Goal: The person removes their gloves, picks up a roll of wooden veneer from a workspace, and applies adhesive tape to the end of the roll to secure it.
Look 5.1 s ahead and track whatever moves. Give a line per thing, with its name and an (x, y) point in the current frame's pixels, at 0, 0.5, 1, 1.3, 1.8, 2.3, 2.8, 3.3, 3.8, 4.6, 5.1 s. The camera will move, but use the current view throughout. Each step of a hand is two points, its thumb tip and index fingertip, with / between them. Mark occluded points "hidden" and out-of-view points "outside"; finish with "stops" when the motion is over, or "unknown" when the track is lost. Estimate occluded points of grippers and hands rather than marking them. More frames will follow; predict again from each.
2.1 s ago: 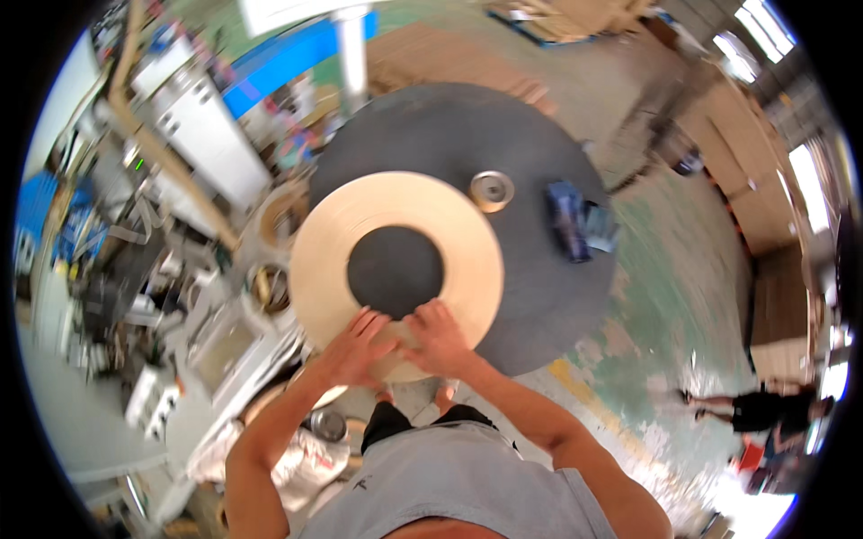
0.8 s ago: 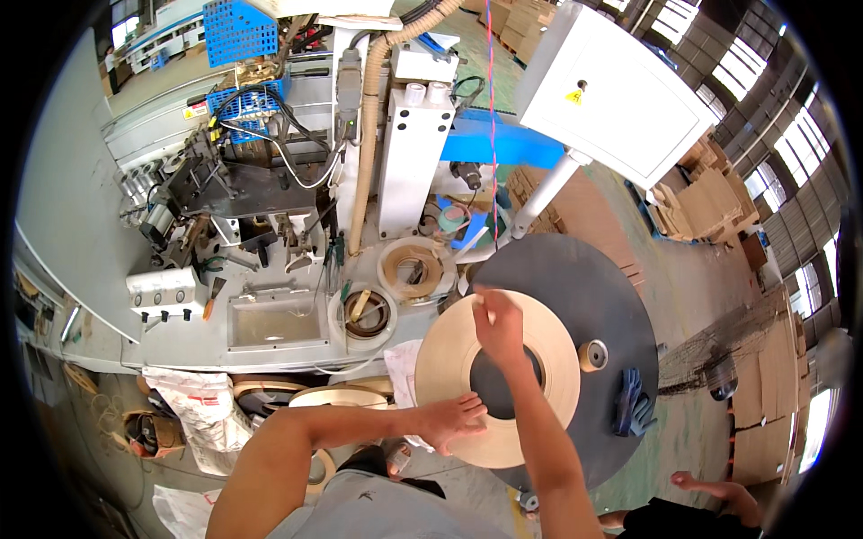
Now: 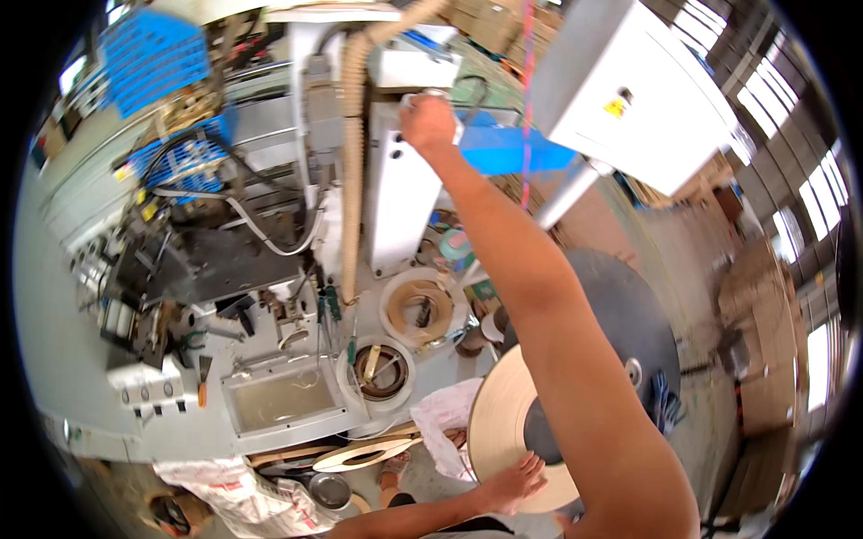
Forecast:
large beige wooden veneer roll: (539, 429) (546, 420) (550, 425) (551, 425) (551, 424) (553, 425) (558, 427) (556, 424) (546, 426) (562, 429) (562, 429)
small roll of clear adhesive tape: (429, 102) (593, 425) (598, 515) (576, 524) (567, 518) (552, 518) (542, 516) (535, 518) (547, 525) (533, 511) (529, 505)
left hand: (514, 509)/(547, 480) (506, 508)/(538, 479) (494, 500)/(531, 473) (495, 497)/(531, 470) (496, 497)/(531, 469) (498, 500)/(534, 474) (501, 501)/(533, 494) (502, 503)/(526, 498) (489, 501)/(519, 490) (529, 488)/(532, 486) (508, 475)/(495, 476)
right hand: (403, 111)/(410, 112) (598, 422)/(578, 410) (594, 511)/(578, 498) (567, 523)/(556, 509) (554, 514)/(546, 505) (537, 514)/(523, 506) (533, 508)/(515, 505) (525, 515)/(511, 513) (527, 526)/(517, 522) (514, 511)/(509, 502) (504, 495)/(497, 491)

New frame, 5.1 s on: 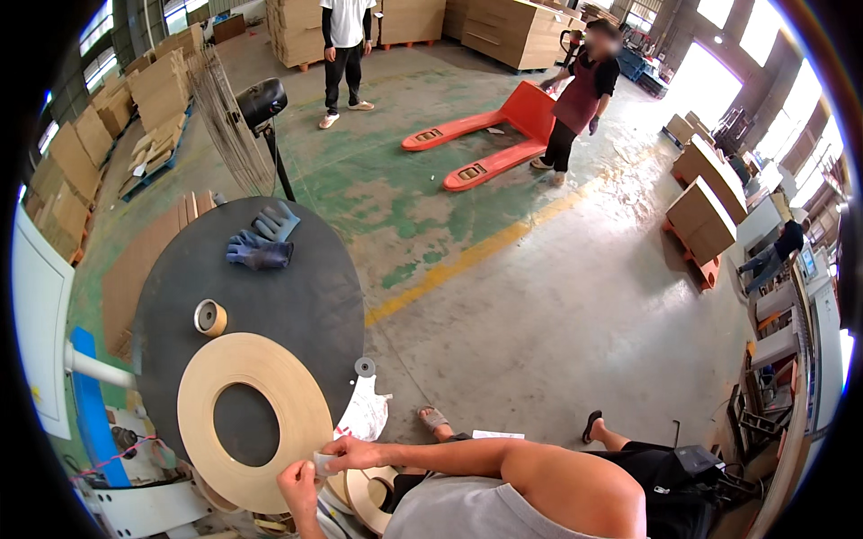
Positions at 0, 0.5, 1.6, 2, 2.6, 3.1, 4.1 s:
left hand: (308, 463)/(313, 471) (292, 460)/(299, 463) (264, 435)/(273, 438) (277, 433)/(275, 439) (272, 441)/(272, 438) (314, 461)/(287, 437) (343, 467)/(296, 435)
right hand: (328, 469)/(328, 470) (327, 468)/(320, 466) (338, 468)/(339, 465) (340, 467)/(340, 463) (343, 469)/(339, 465) stops

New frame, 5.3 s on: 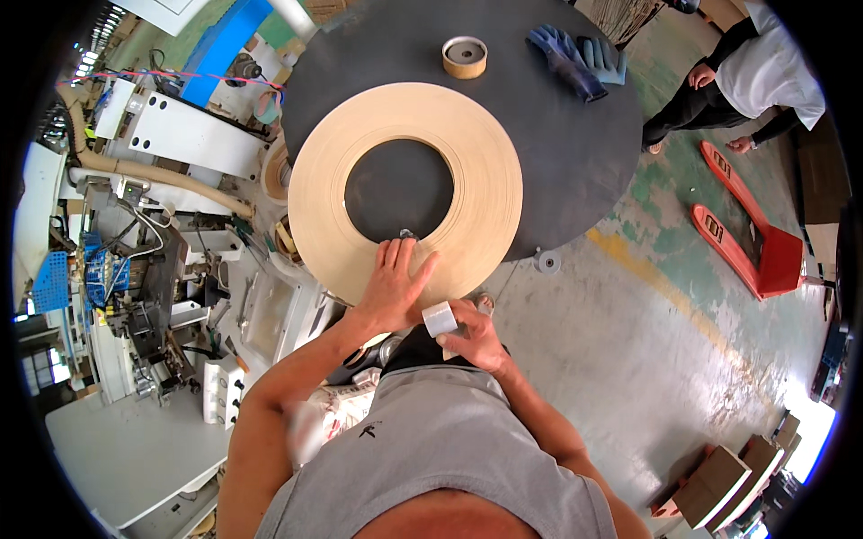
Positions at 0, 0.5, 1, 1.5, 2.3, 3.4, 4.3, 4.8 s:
large beige wooden veneer roll: (403, 193) (407, 211) (409, 211) (407, 210) (406, 212) (406, 216) (404, 224) (405, 223)
small roll of clear adhesive tape: (440, 319) (456, 362) (454, 360) (432, 340) hidden (418, 263) (419, 267) (410, 265)
left hand: (427, 308)/(437, 254) (429, 326)/(442, 273) (430, 324)/(443, 273) (429, 323)/(442, 274) (424, 332)/(437, 280) (429, 334)/(444, 281) (432, 330)/(431, 281) (410, 283)/(420, 274)
right hand: (439, 343)/(435, 322) (458, 382)/(449, 367) (452, 360)/(452, 368) (443, 321)/(442, 324) (427, 307)/(432, 275) (476, 276)/(456, 259) (471, 288)/(452, 266) unknown

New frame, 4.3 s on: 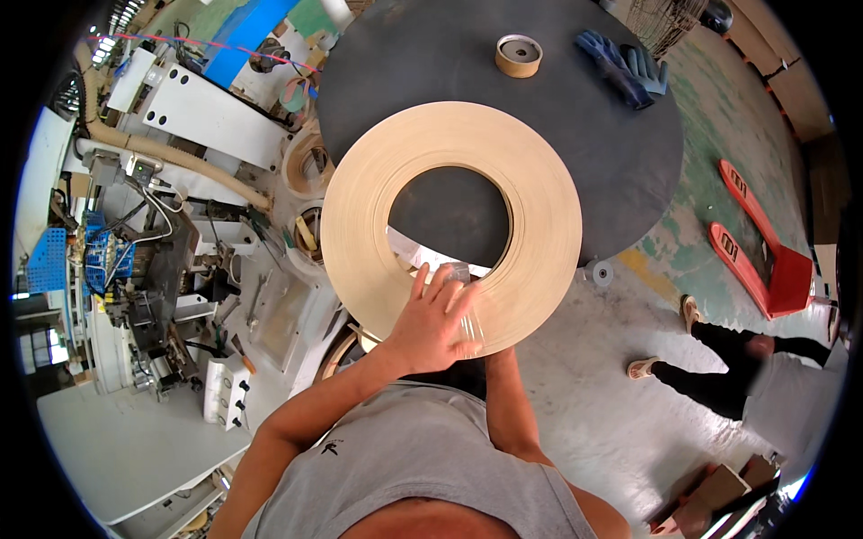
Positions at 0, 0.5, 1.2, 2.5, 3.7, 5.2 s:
left hand: (474, 341)/(478, 288) (452, 289)/(462, 280) (453, 291)/(452, 281) (442, 276)/(433, 253) (451, 282)/(442, 259) (462, 271)/(449, 248)

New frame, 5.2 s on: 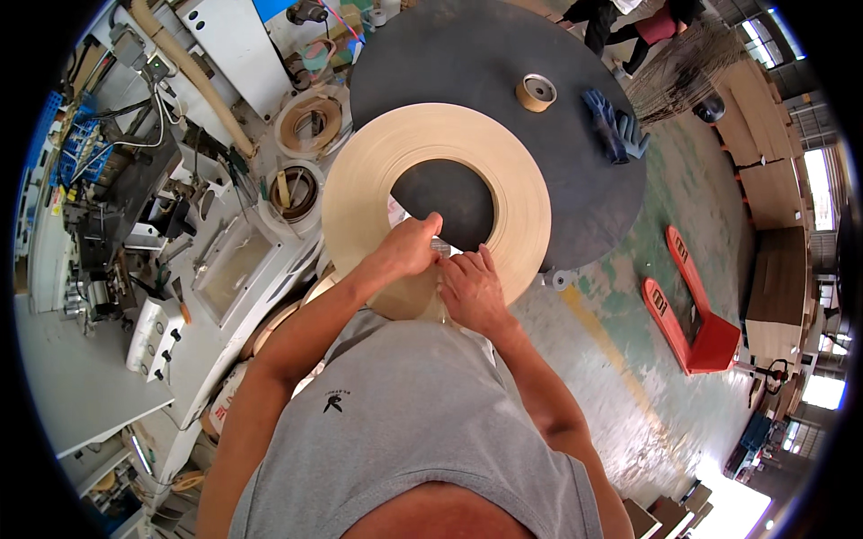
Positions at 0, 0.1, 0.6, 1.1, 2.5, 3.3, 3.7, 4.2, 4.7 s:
large beige wooden veneer roll: (438, 210) (438, 211) (443, 218) (449, 219) (450, 219) (446, 222) stops
small roll of clear adhesive tape: (440, 249) (440, 248) (443, 253) (445, 256) (440, 282) (441, 289) (443, 295) stops
left hand: (438, 255)/(432, 232) (438, 256)/(432, 233) (440, 264)/(444, 237) (442, 263)/(445, 243) (428, 285)/(447, 267) (429, 304)/(448, 275) (450, 309)/(450, 276) (452, 307)/(447, 279) (444, 317)/(425, 288)
right hand: (444, 286)/(443, 263) (444, 287)/(444, 264) (448, 290)/(448, 271) (452, 289)/(451, 273) (452, 285)/(451, 273) (456, 276)/(455, 280) (455, 281)/(453, 278) (456, 307)/(453, 281) (461, 306)/(455, 274)

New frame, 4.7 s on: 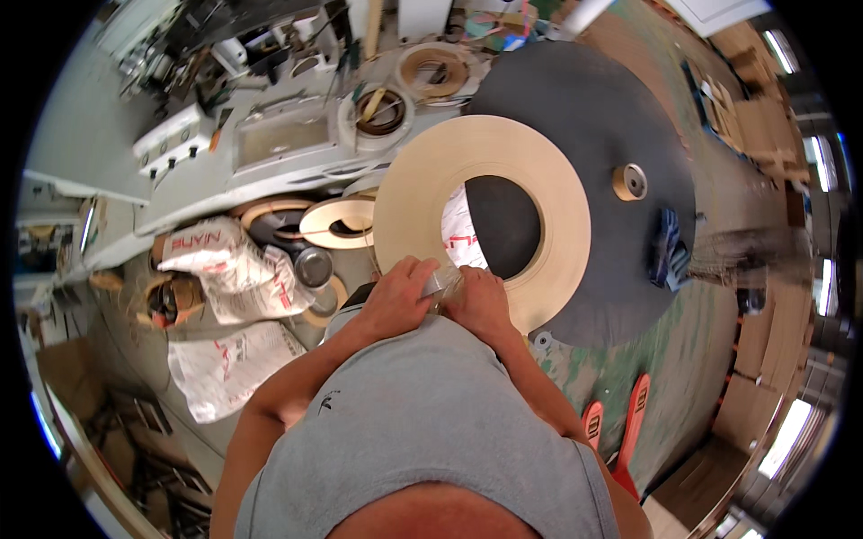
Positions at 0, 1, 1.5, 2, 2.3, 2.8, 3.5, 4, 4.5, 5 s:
large beige wooden veneer roll: (485, 226) (474, 217) (475, 212) (472, 214) (470, 213) (475, 215) (485, 216) (485, 218) (466, 217) (466, 214)
small roll of clear adhesive tape: (441, 282) (382, 310) (393, 296) (404, 298) (410, 298) hidden hidden (469, 249) (467, 243) (457, 250)
left hand: (431, 299)/(434, 263) (394, 326)/(376, 299) (405, 310)/(390, 284) (421, 308)/(405, 284) (427, 302)/(413, 276) (448, 282)/(444, 258) (457, 267)/(461, 251) (446, 257)/(454, 243) (368, 260)/(397, 253) (377, 254)/(382, 243)
right hand: (448, 302)/(463, 273) (449, 293)/(462, 261) (450, 286)/(461, 256) (450, 285)/(458, 262) (450, 286)/(459, 262) (470, 257)/(473, 262) (474, 261)/(451, 237) (476, 261)/(464, 239) (470, 257)/(465, 241) (451, 258)/(454, 243)

